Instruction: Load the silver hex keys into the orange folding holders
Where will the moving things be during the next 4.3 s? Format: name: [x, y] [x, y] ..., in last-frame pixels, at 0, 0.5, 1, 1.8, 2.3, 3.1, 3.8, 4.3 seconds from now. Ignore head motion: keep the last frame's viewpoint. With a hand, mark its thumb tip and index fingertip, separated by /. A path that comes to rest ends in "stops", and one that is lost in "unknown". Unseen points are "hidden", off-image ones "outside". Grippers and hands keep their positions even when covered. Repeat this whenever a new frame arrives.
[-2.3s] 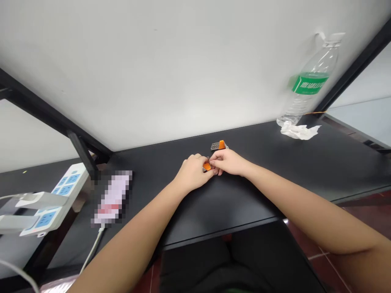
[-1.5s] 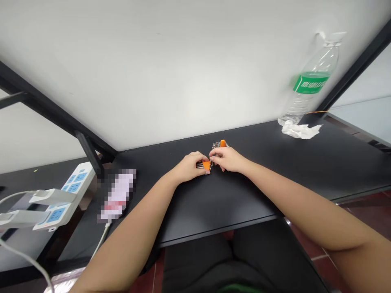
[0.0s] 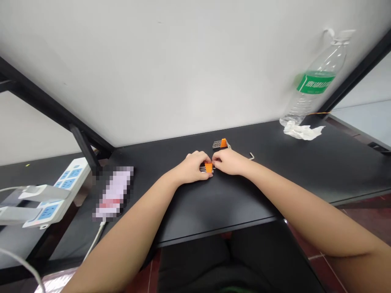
orange hex key holder: [208, 168] [210, 170] [207, 165] [200, 167] [202, 167] [203, 166] [205, 168] [208, 174]
largest silver hex key: [251, 156] [251, 156] [251, 156] [244, 155] [239, 155] [226, 166] hidden hidden
medium silver hex key: [213, 168] [221, 171] [227, 174] [232, 176] [232, 176] [232, 176] [225, 164] hidden
left hand: [212, 175]/[210, 168] [212, 177]/[211, 169] [208, 173]/[208, 165] [200, 175]/[201, 167] [204, 174]/[203, 166] [206, 174]/[205, 166] [208, 176]/[206, 167] [214, 183]/[208, 173]
right hand: [216, 164]/[217, 168] [225, 164]/[228, 167] [234, 173]/[237, 178] [242, 160]/[235, 159] [247, 157]/[247, 159] [230, 177]/[231, 170] [230, 164]/[228, 166] [220, 174]/[218, 179]

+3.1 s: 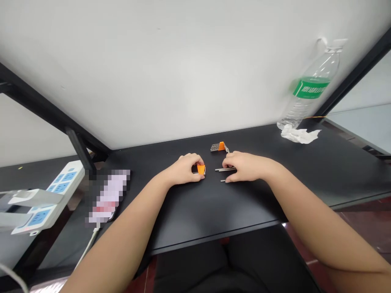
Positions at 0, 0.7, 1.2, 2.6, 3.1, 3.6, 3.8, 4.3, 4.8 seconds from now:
orange hex key holder: [201, 169] [203, 171] [205, 177] stops
largest silver hex key: [224, 169] hidden hidden [218, 161] stops
large silver hex key: [225, 171] hidden hidden [222, 163] stops
medium silver hex key: [224, 181] [222, 167] hidden [225, 166] stops
medium silver hex key: hidden hidden [211, 177] [233, 166] [223, 166] hidden hidden hidden hidden
small silver hex key: hidden hidden hidden hidden hidden [211, 178] [211, 179] [218, 179] [228, 174]
left hand: [203, 177]/[202, 169] [206, 179]/[204, 170] [211, 187]/[206, 177] stops
right hand: [228, 181]/[229, 173] [228, 167]/[226, 169] [218, 178]/[215, 183] [238, 166]/[226, 160] [228, 163]/[228, 164] [216, 180]/[212, 183] [214, 181]/[213, 186] [230, 176]/[230, 180] [238, 173]/[239, 175]

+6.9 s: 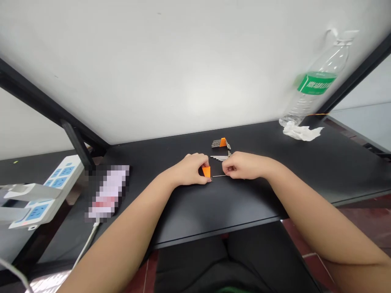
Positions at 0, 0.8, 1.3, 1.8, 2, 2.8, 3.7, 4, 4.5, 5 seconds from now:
thin silver hex key: [220, 176] [231, 160] [226, 159] hidden hidden hidden hidden hidden hidden hidden
thinnest silver hex key: hidden hidden hidden [211, 178] [212, 178] [231, 168] [233, 168] stops
right hand: [233, 175]/[232, 178] [239, 160]/[233, 159] [229, 159]/[227, 159] [217, 180]/[212, 184] [221, 180]/[222, 185] [238, 167]/[238, 171] [243, 165]/[241, 166] [247, 170]/[246, 171] [247, 166]/[246, 168] [243, 160]/[240, 160]

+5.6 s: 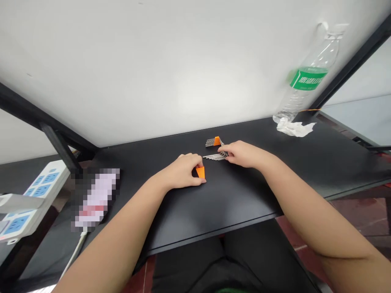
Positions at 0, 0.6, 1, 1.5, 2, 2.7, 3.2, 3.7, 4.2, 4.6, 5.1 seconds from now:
orange hex key holder: [200, 173] [201, 173] [200, 171] [200, 172] [200, 170] [195, 162] [191, 155] [190, 152] [189, 150] [198, 156] [204, 153]
largest silver hex key: [212, 155] [212, 155] [210, 155] [211, 156] [211, 156] [210, 153] [208, 152] [206, 146] [205, 145] [205, 150] [208, 144]
left hand: [205, 180]/[200, 171] [205, 181]/[200, 171] [205, 181]/[200, 171] [205, 180]/[200, 171] [203, 179]/[201, 169] [195, 166]/[194, 168] [190, 156]/[195, 157] [193, 153]/[192, 153] [192, 150]/[192, 151] [200, 155]/[203, 153] [208, 163]/[209, 144]
right hand: [228, 158]/[220, 155] [221, 169]/[216, 153] [227, 167]/[219, 157] [219, 158]/[219, 157] [229, 150]/[223, 152] [220, 152]/[221, 157] [219, 155]/[219, 156] [216, 146]/[214, 148] [215, 148]/[212, 150] [208, 145]/[210, 147] [208, 144]/[211, 145]

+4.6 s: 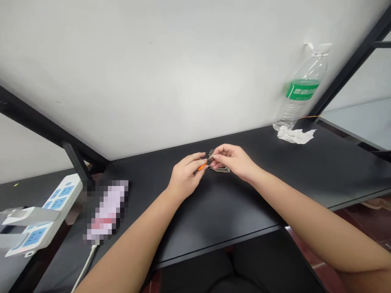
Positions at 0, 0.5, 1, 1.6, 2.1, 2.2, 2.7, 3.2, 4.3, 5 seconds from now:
orange hex key holder: [202, 167] [208, 163] [206, 167] [200, 163] [199, 161] [197, 160] [200, 163] [204, 166] stops
largest silver hex key: [209, 161] [212, 155] [209, 160] [203, 157] [202, 154] hidden hidden hidden hidden hidden
large silver hex key: hidden hidden hidden [216, 166] [214, 158] [211, 156] [212, 158] [213, 157] [210, 162] [209, 162]
left hand: [204, 166]/[207, 163] [212, 173]/[212, 154] [211, 174]/[210, 161] [204, 170]/[203, 157] [203, 167]/[201, 154] [202, 167]/[201, 154] [205, 170]/[203, 156] [211, 174]/[208, 162] [210, 175]/[210, 162] [208, 174]/[208, 160]
right hand: [211, 156]/[214, 157] [212, 155]/[214, 156] [207, 161]/[209, 161] [225, 166]/[226, 171] [223, 162]/[225, 163] [223, 161]/[223, 161] [221, 157]/[222, 160] [220, 154]/[218, 158] [213, 163]/[214, 168] [221, 163]/[221, 168]

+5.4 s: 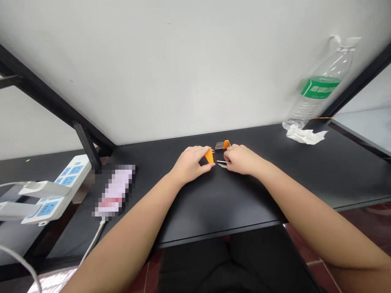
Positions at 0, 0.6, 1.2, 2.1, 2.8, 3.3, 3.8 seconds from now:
medium silver hex key: [223, 162] [217, 156] [219, 152] [212, 150] hidden hidden hidden
medium silver hex key: [226, 165] [226, 165] [226, 165] [226, 165] [222, 167] [220, 154] hidden
right hand: [229, 163]/[231, 165] [224, 158]/[224, 161] [225, 151]/[222, 155] [228, 158]/[226, 161] [229, 172]/[229, 171] [226, 161]/[228, 164] unknown

